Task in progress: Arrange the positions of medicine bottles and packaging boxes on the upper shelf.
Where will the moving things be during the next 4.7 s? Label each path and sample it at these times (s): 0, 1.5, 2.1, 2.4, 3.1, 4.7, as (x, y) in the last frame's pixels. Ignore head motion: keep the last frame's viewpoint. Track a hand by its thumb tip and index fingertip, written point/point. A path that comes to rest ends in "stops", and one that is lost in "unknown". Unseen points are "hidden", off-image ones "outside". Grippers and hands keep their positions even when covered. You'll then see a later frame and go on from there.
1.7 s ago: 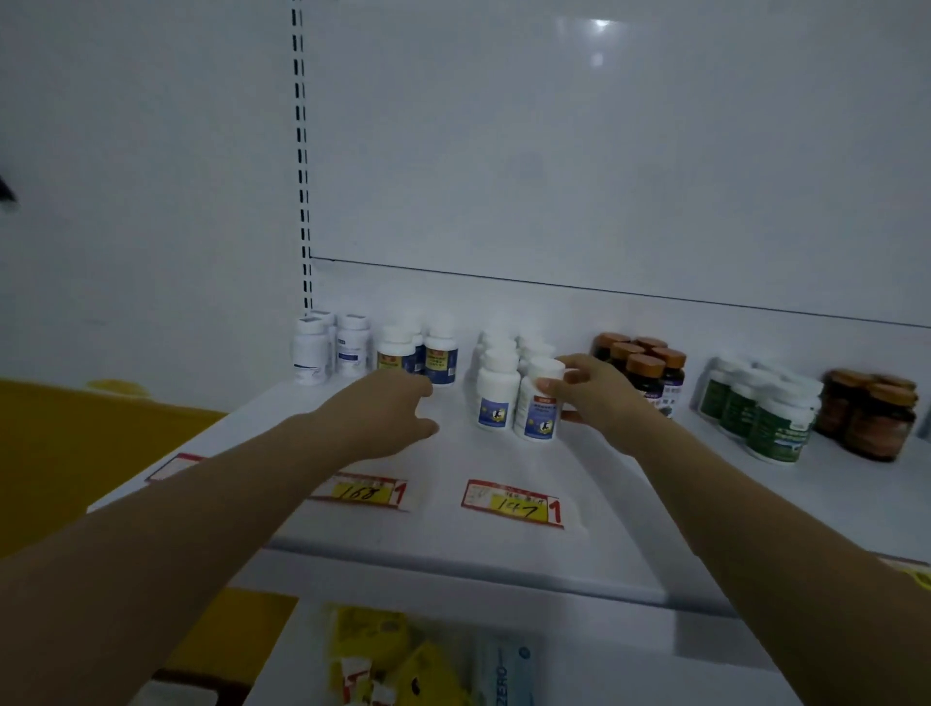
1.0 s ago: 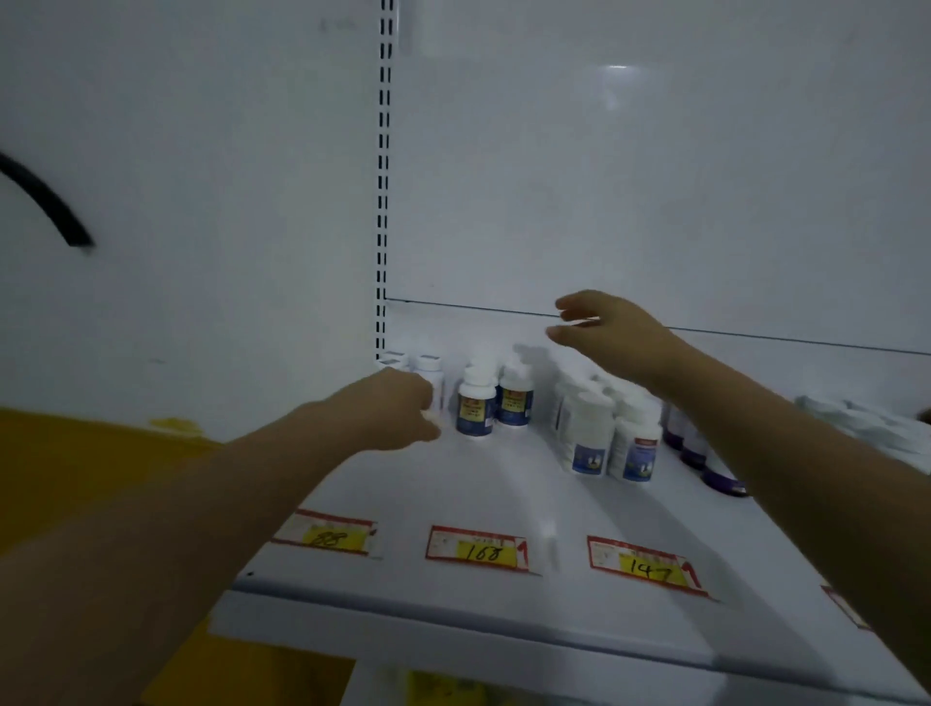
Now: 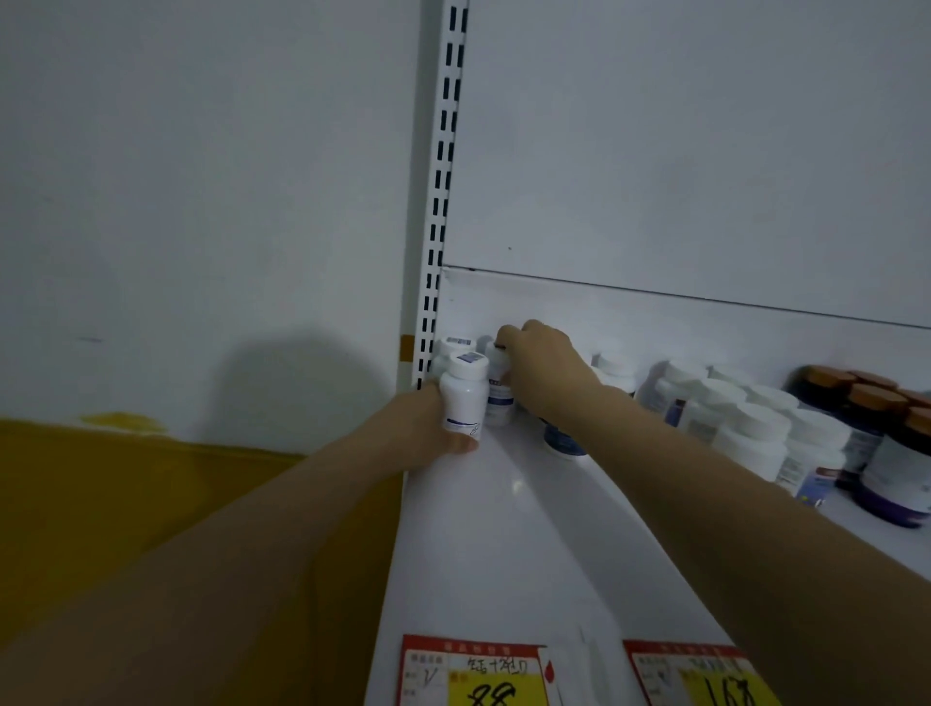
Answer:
white-capped bottle with navy and yellow label: (564, 437) (586, 407) (585, 403) (584, 403) stops
left hand: (478, 435)/(466, 386) (594, 445)/(575, 430) (604, 434)/(558, 400) (605, 433)/(558, 402) (603, 447)/(577, 423) (776, 520)/(739, 468)
right hand: (518, 366)/(503, 341) (649, 386)/(630, 362) (644, 387)/(633, 368) (640, 387)/(629, 366) (642, 389)/(628, 361) (797, 378)/(792, 414)

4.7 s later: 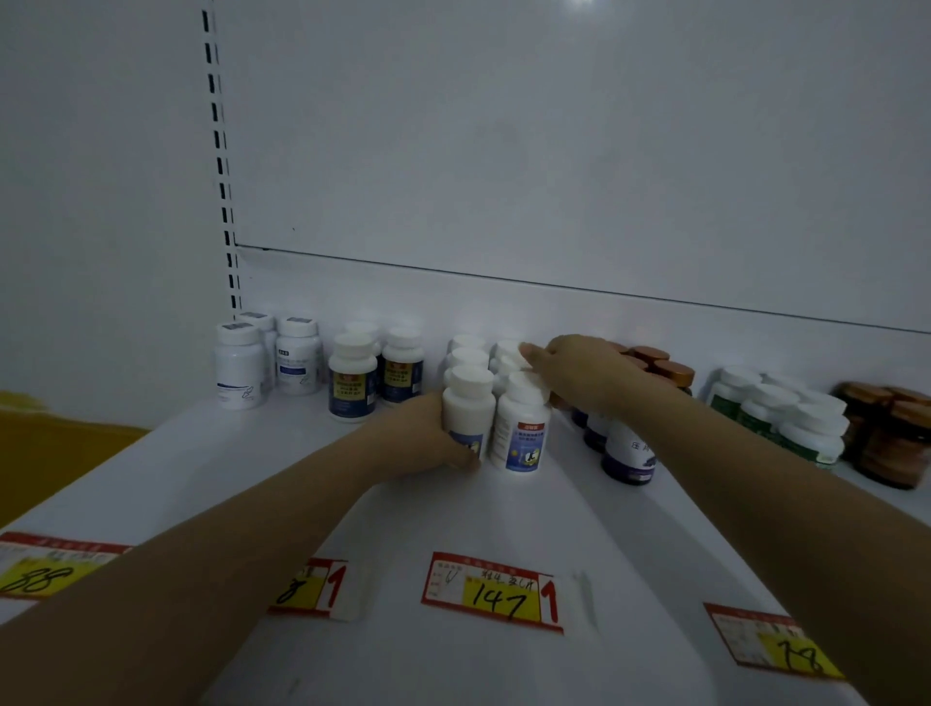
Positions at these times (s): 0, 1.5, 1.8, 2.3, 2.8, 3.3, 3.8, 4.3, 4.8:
purple bottle with copper cap: (633, 448) (633, 448) (634, 420) stops
left hand: (483, 471)/(480, 429) (726, 480)/(634, 405) (676, 496)/(601, 428) (658, 480)/(613, 438) (659, 481)/(613, 439) (677, 499)/(595, 441) (885, 505)/(765, 393) (835, 503)/(755, 440) (838, 516)/(771, 436)
right hand: (525, 344)/(542, 380) (743, 379)/(731, 364) (700, 448)/(708, 390) (672, 432)/(681, 411) (663, 436)/(683, 444) (738, 450)/(740, 448) (923, 438)/(895, 411) (841, 450)/(828, 451) (819, 470)/(795, 454)

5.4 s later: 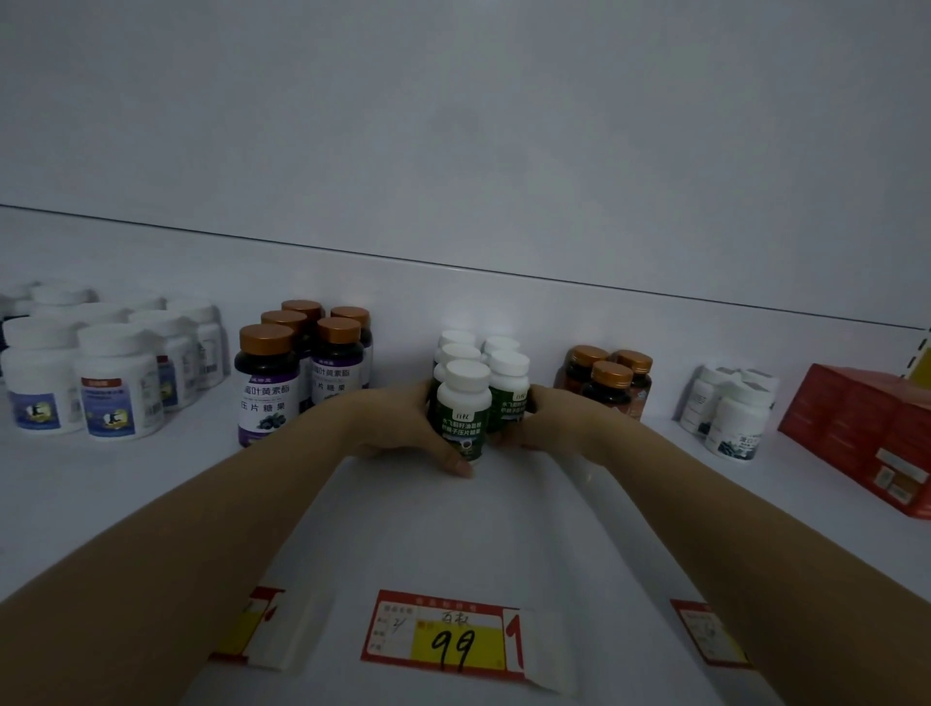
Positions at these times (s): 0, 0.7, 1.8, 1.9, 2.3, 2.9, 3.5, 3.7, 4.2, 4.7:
small white bottle with sticker on cap: (739, 421) (739, 421) (739, 421) (739, 421) (739, 421) (739, 421) (739, 421) (732, 417) (737, 419) (807, 414)
left hand: (466, 477)/(489, 408) (489, 491)/(456, 409) (642, 462)/(582, 409) (644, 468)/(602, 414) (636, 464)/(600, 405) (664, 477)/(561, 396) (775, 468)/(683, 399) (765, 470)/(699, 416) (753, 463)/(679, 406) outside/(863, 406)
right hand: (491, 430)/(490, 408) (490, 449)/(518, 423) (669, 436)/(663, 431) (663, 425)/(659, 433) (653, 418)/(645, 422) (695, 411)/(677, 401) (796, 452)/(774, 433) (774, 448)/(756, 440) (791, 417)/(786, 393) outside

